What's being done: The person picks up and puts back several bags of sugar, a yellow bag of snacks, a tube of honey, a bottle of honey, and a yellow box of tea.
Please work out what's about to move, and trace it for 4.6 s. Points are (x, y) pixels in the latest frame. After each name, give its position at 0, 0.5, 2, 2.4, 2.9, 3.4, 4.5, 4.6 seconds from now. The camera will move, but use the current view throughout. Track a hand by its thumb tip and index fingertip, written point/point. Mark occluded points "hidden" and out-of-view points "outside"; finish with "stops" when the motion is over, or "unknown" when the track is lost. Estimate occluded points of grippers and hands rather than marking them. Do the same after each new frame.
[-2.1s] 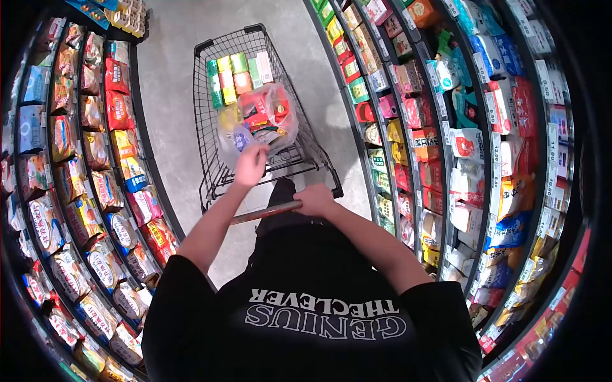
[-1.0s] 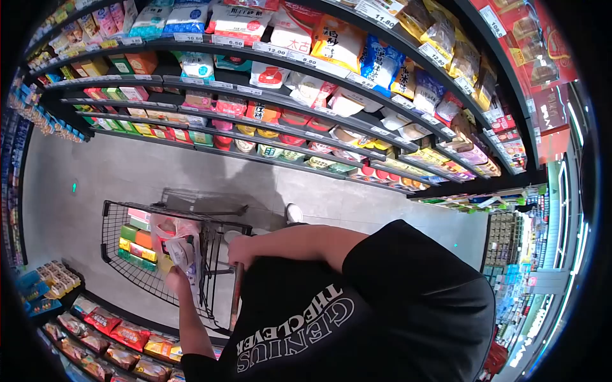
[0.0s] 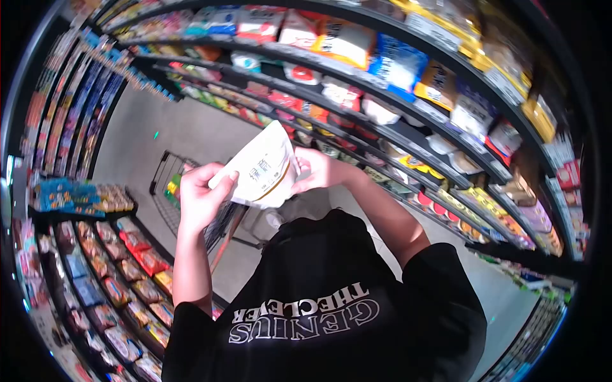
black wire shopping cart: (191, 205) (191, 205) (191, 205) (191, 205) (191, 205) (191, 205) (220, 217) (221, 218)
white sugar pouch with gold stripe: (261, 168) (398, 180) (422, 137) (425, 134) (417, 132) stops
left hand: (232, 174)/(232, 177) (368, 179)/(368, 176) (408, 130)/(409, 130) (412, 116)/(413, 111) (403, 115)/(406, 110) (247, 205)/(244, 201) (264, 256)/(261, 248) (259, 258)/(258, 250)
right hand: (292, 192)/(276, 160) (371, 197)/(370, 180) (437, 145)/(431, 146) (441, 136)/(442, 131) (433, 134)/(437, 131) (436, 168)/(439, 162) (281, 239)/(269, 235) (283, 244)/(276, 238)

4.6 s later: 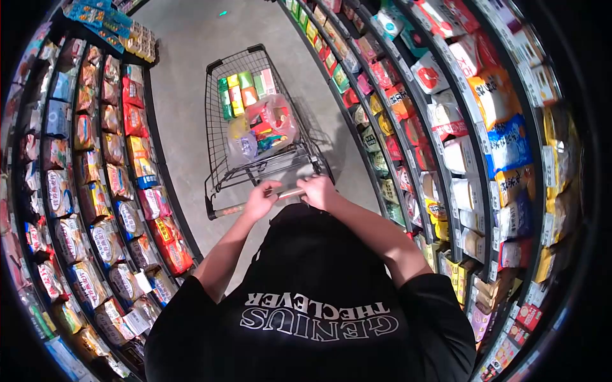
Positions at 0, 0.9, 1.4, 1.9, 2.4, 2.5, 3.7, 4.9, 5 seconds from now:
black wire shopping cart: (255, 129) (258, 134) (258, 140) (257, 145) (257, 145) (257, 145) (278, 159) (306, 186) (306, 189)
purple and white sugar bag: (248, 145) (256, 159) (241, 152) (251, 154) (341, 199) (356, 207) (513, 248) (513, 227) (513, 227)
left hand: (275, 195)/(279, 185) (263, 167)/(259, 169) (247, 161)/(246, 164) (247, 159)/(248, 157) (325, 210)/(335, 190) (336, 211)/(341, 182) (317, 214)/(305, 212) (337, 235)/(327, 234) (340, 238)/(331, 237)
right hand: (305, 197)/(303, 187) (303, 228)/(306, 224) (302, 227)/(305, 221) (285, 217)/(292, 188) (330, 217)/(350, 197) (346, 222)/(364, 204) (518, 251)/(520, 251) (424, 252)/(432, 240) (395, 256)/(397, 242)

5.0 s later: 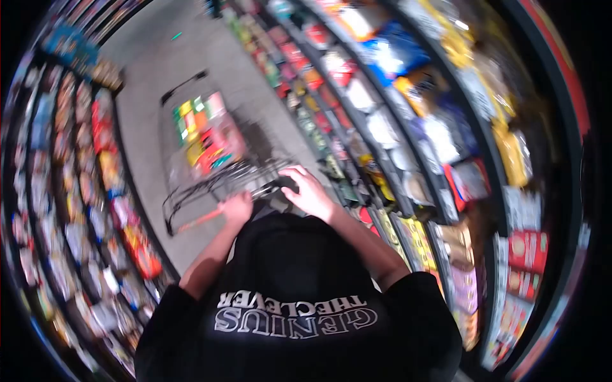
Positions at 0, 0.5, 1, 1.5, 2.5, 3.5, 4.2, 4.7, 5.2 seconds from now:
black wire shopping cart: (210, 151) (200, 154) (194, 148) (200, 139) (205, 149) (270, 221) (222, 168) stops
red and white Taikoo sugar bag: hidden hidden hidden (214, 175) (200, 165) (445, 232) (471, 197) (468, 188) (470, 186)
left hand: (248, 193)/(244, 197) (243, 199)/(244, 196) (218, 164)/(217, 166) (223, 171)/(217, 174) (199, 169)/(201, 175) (377, 245)/(382, 229) (254, 215)/(248, 213) (257, 210)/(248, 216) (261, 217)/(248, 219)
right hand: (285, 190)/(282, 174) (250, 208)/(246, 193) (257, 197)/(264, 199) (258, 197)/(263, 197) (254, 199)/(254, 192) (436, 245)/(439, 230) (478, 205)/(477, 205) (458, 199)/(472, 199) (457, 203)/(473, 200)

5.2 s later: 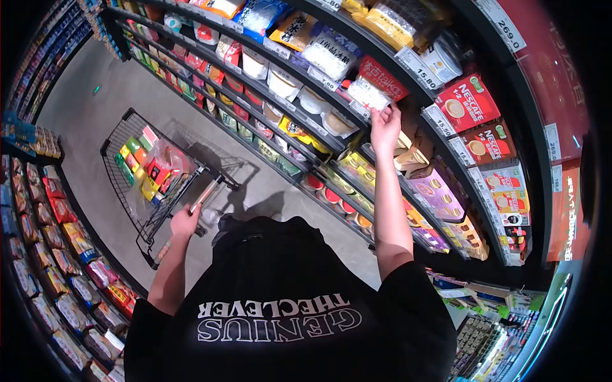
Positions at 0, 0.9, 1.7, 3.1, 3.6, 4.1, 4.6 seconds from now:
yellow rock sugar pouch: (149, 187) (149, 187) (155, 192) (157, 163) (240, 190) (316, 185) (285, 154)
left hand: (200, 205)/(192, 214) (204, 216)/(200, 214) (164, 194)/(166, 195) (143, 184)/(149, 176) (192, 198)/(218, 204) (274, 197)/(294, 198) (262, 192)/(258, 174)
right hand: (372, 109)/(390, 102) (209, 215)/(197, 204) (213, 218)/(212, 211) (185, 184)/(179, 162) (248, 188)/(236, 173) (340, 159)/(312, 169) (350, 162)/(306, 163)

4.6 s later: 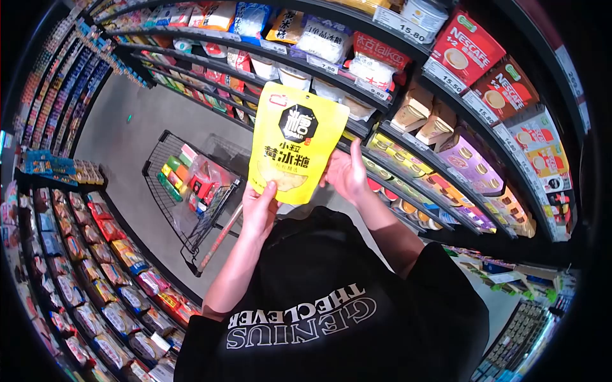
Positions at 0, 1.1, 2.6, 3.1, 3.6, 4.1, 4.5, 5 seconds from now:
black wire shopping cart: (194, 194) (199, 195) (194, 185) (177, 177) (170, 168) (159, 155) (154, 148) (153, 147)
yellow rock sugar pouch: (295, 143) (328, 128) (314, 120) stops
red sugar pouch with black label: (201, 184) (201, 184) (201, 184) (201, 184) (201, 184) (201, 184) (168, 146) (165, 147)
left hand: (273, 181)/(269, 166) (257, 211)/(240, 201) (247, 198)/(228, 185) (190, 212)/(181, 204) (176, 214)/(175, 218) (161, 194)/(159, 198) (155, 185)/(151, 186) (153, 183)/(149, 183)
right hand: (355, 139)/(311, 147) (339, 139)/(338, 133) (256, 159)/(257, 147) (202, 177)/(195, 166) (189, 161)/(192, 160) (151, 149)/(151, 148) (159, 154)/(161, 144) (157, 150)/(155, 144)

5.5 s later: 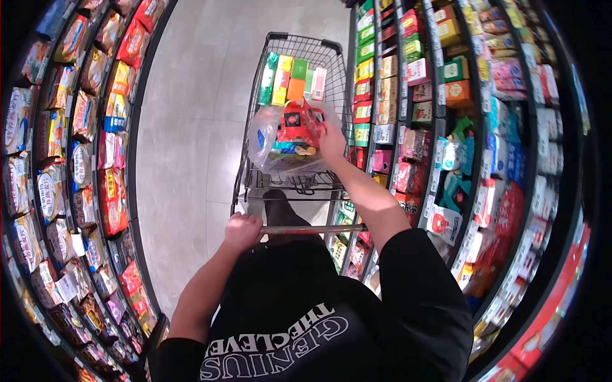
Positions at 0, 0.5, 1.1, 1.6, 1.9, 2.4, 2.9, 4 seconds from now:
black wire shopping cart: (295, 129) (294, 134) (294, 134) (294, 134) (294, 134) (288, 143) (291, 153) (296, 167)
red brown-sugar pouch with black label: (314, 124) (336, 198) (352, 257) (335, 256) (345, 264) (375, 261) (376, 242) (388, 265)
left hand: (263, 231)/(256, 228) (279, 230)/(284, 215) (302, 316)/(314, 303) (311, 301)/(321, 289) (312, 259)/(321, 241) (302, 240)/(303, 223) (302, 254)/(303, 235) (297, 276)/(300, 251)
right hand: (323, 127)/(324, 126) (379, 306)/(392, 291) (371, 314)/(369, 299) (334, 311)/(337, 300) (348, 299)/(353, 293) (379, 281)/(388, 278) (380, 259)/(380, 257) (377, 264)/(373, 264)

